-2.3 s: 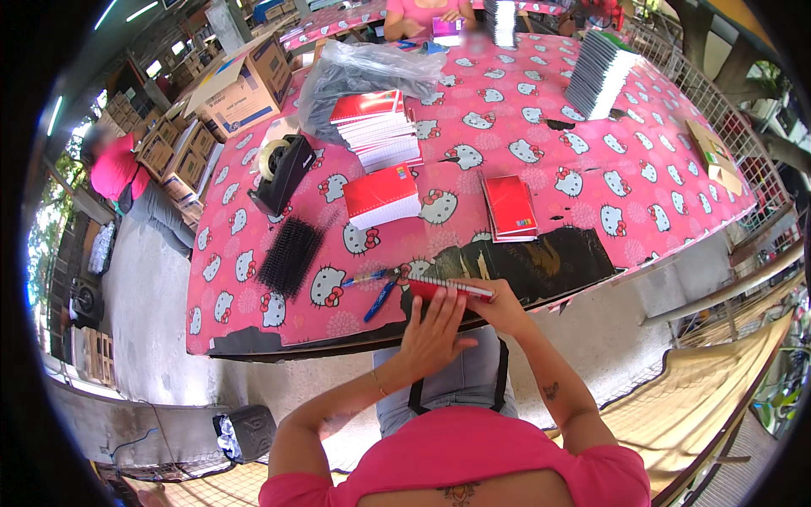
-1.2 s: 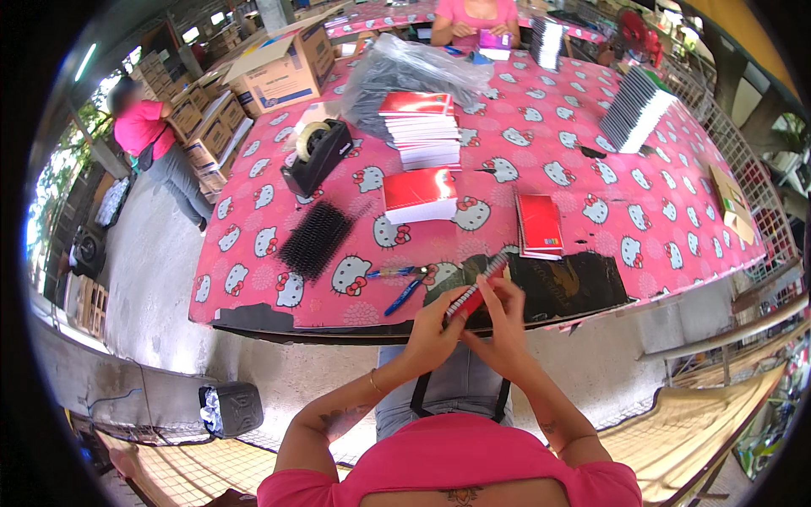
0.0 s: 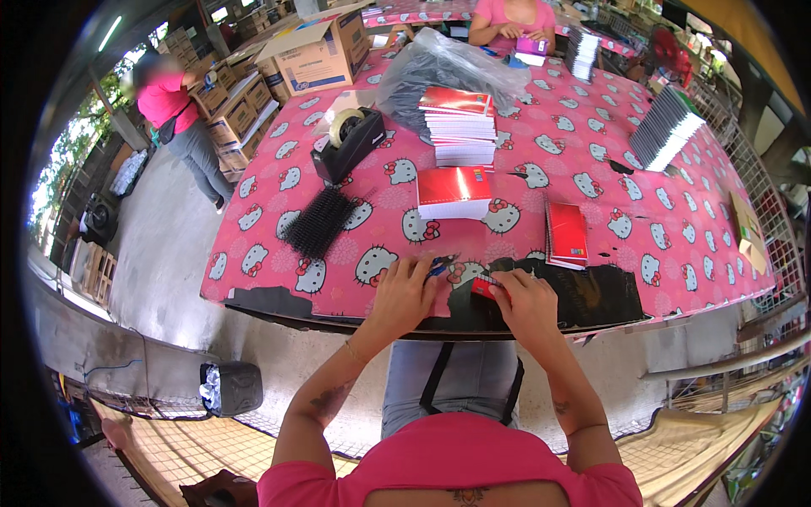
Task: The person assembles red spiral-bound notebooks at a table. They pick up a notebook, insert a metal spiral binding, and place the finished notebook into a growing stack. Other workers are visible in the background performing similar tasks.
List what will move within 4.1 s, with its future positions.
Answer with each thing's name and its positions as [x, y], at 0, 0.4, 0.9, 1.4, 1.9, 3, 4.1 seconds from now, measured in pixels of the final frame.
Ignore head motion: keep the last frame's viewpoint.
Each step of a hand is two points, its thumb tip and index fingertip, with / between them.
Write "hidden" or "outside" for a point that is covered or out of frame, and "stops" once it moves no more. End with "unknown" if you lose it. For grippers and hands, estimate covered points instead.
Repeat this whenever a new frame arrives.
red notebook: [489, 289] [499, 288] [505, 281] [559, 228] stops
red notebook: [454, 185] [454, 185] [454, 185] [452, 184] [505, 299] [502, 295] [499, 296]
blue-handled pliers: [437, 267] [466, 304] [445, 288] [420, 270] stops
left hand: [438, 284]/[429, 256] [448, 299]/[467, 302] [442, 301]/[446, 283] [443, 208]/[446, 192] [397, 229]/[391, 220] [351, 220]/[348, 214] [453, 274]/[449, 280]
right hand: [496, 288]/[499, 278] [497, 286]/[500, 275] [513, 278]/[518, 265] [571, 226]/[589, 212] [518, 303]/[525, 289] [510, 303]/[511, 292] [508, 301]/[507, 291]

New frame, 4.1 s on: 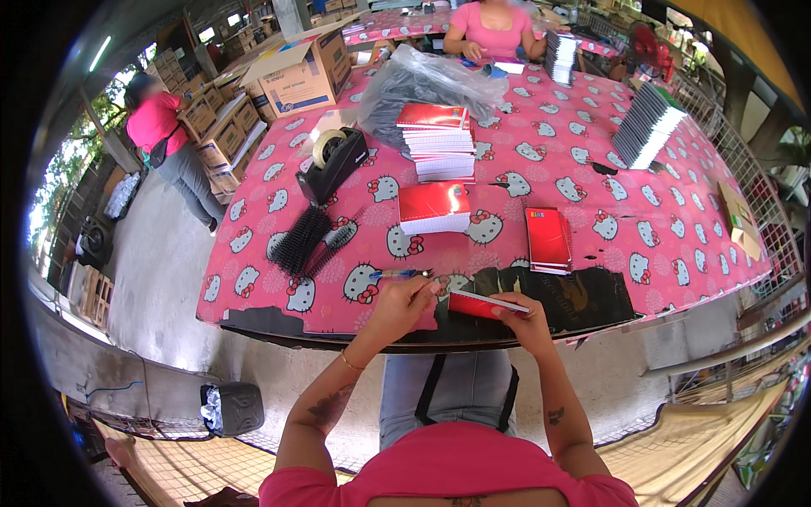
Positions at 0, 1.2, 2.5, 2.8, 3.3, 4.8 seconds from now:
red notebook: [485, 305] [487, 313] [484, 311] [477, 309] [480, 298] [534, 241]
blue-handled pliers: [405, 275] [405, 275] [405, 275] [405, 275] [405, 275] [417, 290]
black metal spiral coil: [412, 284] [465, 287] [483, 301] [482, 304] [486, 296] [514, 244]
left hand: [437, 287]/[434, 293] [481, 342]/[467, 297] [510, 348]/[506, 300] [511, 356]/[506, 308] [497, 332]/[482, 288] [420, 295]/[421, 277]
right hand: [494, 310]/[493, 300] [501, 310]/[504, 300] [498, 320]/[493, 306] [496, 318]/[493, 304] [476, 334]/[491, 286] [553, 233]/[559, 228]

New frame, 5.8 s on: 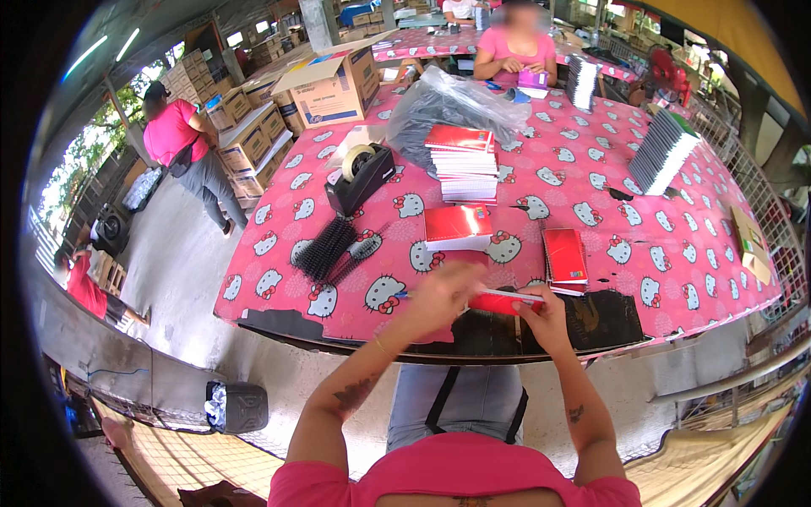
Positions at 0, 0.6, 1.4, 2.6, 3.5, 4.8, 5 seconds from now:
red notebook: [503, 302] [501, 314] [501, 320] [500, 323] [499, 325] [497, 324] [508, 324]
black metal spiral coil: hidden hidden [436, 291] [457, 287] [483, 312] [500, 320] [509, 319]
left hand: [457, 278]/[458, 262] [414, 278]/[414, 269] [460, 306]/[460, 294] [486, 347]/[476, 299] [499, 339]/[485, 291] [512, 348]/[510, 311] [507, 324]/[511, 310]
right hand: [515, 308]/[518, 294] [512, 319]/[509, 307] [511, 324]/[508, 314] [507, 323]/[505, 309] [499, 331]/[499, 303] [497, 331]/[496, 312] [513, 333]/[514, 308]

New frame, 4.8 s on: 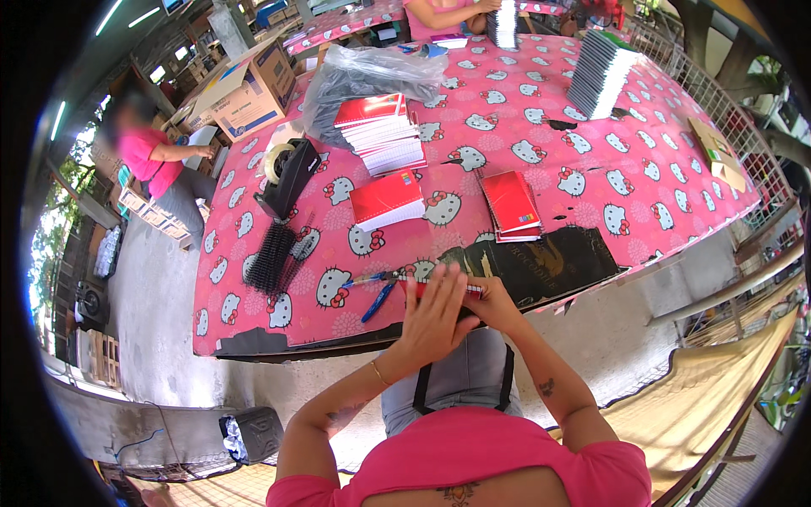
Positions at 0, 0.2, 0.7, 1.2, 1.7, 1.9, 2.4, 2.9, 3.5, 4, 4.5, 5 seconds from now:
red notebook: [455, 290] [465, 288] [451, 306] [448, 280] [455, 280] [456, 279] [509, 199] stops
red notebook: [387, 196] [387, 196] [387, 196] [387, 196] [387, 196] [387, 196] [387, 196] [463, 248] [458, 283] stops
blue-handled pliers: [381, 286] [381, 286] [381, 286] [423, 311] [422, 304] [423, 303] [380, 275] [364, 281] stops
black metal spiral coil: [456, 285] [464, 283] [456, 277] [448, 271] [451, 273] [451, 271] [486, 203] stops
black metal spiral coil: hidden hidden hidden hidden hidden hidden hidden hidden hidden [370, 275] [372, 276] [385, 268]
left hand: [474, 312]/[463, 275] [462, 290]/[462, 273] [449, 284]/[438, 258] [407, 301]/[425, 299] [409, 297]/[432, 296] [413, 297]/[433, 295] [389, 270]/[386, 253] [424, 268]/[431, 247] [306, 258]/[301, 247] [400, 291]/[398, 280] [399, 287]/[395, 278] [431, 300]/[413, 266]
right hand: [457, 297]/[451, 277] [473, 296]/[467, 270] [469, 293]/[459, 276] [449, 278]/[449, 266] [448, 278]/[450, 266] [448, 277]/[451, 266] [518, 181]/[526, 178] [478, 261]/[488, 228] [464, 286]/[464, 276] stops

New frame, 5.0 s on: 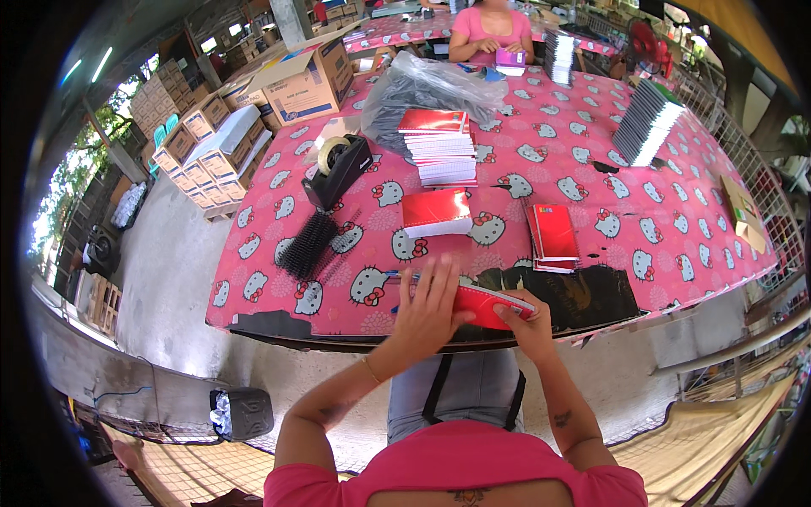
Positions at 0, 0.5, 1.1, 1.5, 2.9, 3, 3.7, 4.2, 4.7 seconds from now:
red notebook: [489, 307] [488, 312] [483, 322] [488, 314] [496, 311] [476, 311] [478, 305] [477, 296] [473, 297]
blue-handled pliers: [402, 285] [402, 285] [402, 285] [402, 285] [402, 285] [402, 285] [402, 285] [402, 285] [445, 320]
black metal spiral coil: [428, 275] [438, 292] [446, 307] [441, 285] [495, 307] [477, 303] [478, 297] [473, 286] [466, 283]
left hand: [466, 314]/[456, 279] [448, 306]/[451, 292] [453, 317]/[452, 303] [475, 320]/[451, 271] [508, 346]/[498, 296] [508, 357]/[500, 307] [506, 358]/[489, 314] [459, 299]/[463, 274] [434, 307]/[454, 309]
right hand: [497, 310]/[497, 300] [496, 316]/[495, 304] [491, 322]/[489, 310] [489, 310]/[489, 298] [489, 323]/[482, 306] [491, 319]/[484, 302] [488, 321]/[489, 296] [484, 302]/[481, 283] [478, 292]/[478, 282]

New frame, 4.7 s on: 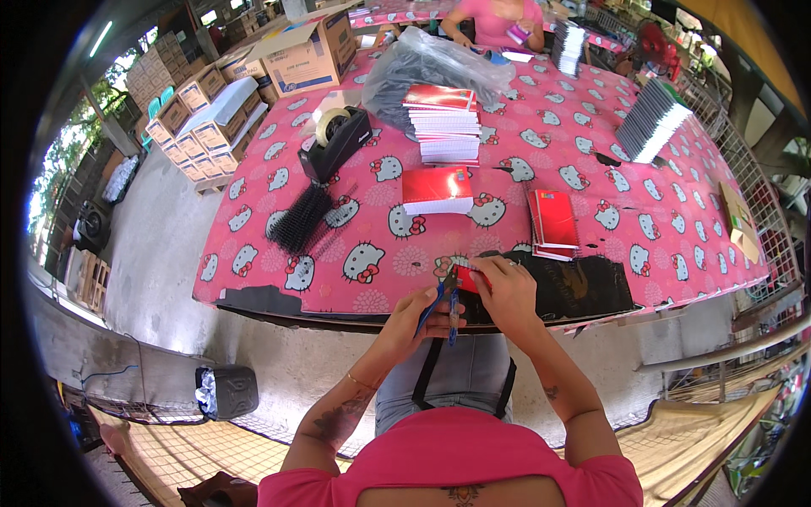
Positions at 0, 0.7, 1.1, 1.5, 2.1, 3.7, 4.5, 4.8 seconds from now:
red notebook: [471, 279] [561, 210] [556, 217] stops
red notebook: [436, 184] [436, 184] [440, 183] [486, 275] [480, 282] [474, 288] [483, 297] [477, 299]
blue-handled pliers: [445, 300] [427, 255] [408, 260] stops
black metal spiral coil: [465, 264] [541, 209] [537, 216] stops
black metal spiral coil: hidden hidden hidden hidden [346, 203] [401, 263] [422, 260] [434, 275]
left hand: [430, 287]/[450, 290] [426, 250]/[427, 232] [424, 211]/[433, 189] [451, 255]/[453, 237] [363, 211]/[356, 204] [430, 278]/[427, 265] [452, 304]/[452, 278] [448, 290]/[445, 278]
right hand: [476, 273]/[477, 263] [577, 196]/[580, 188] [554, 221]/[548, 217] [497, 279]/[501, 269] [489, 285]/[497, 275] [485, 291]/[481, 280] [487, 296]/[484, 284] [484, 301]/[480, 287]

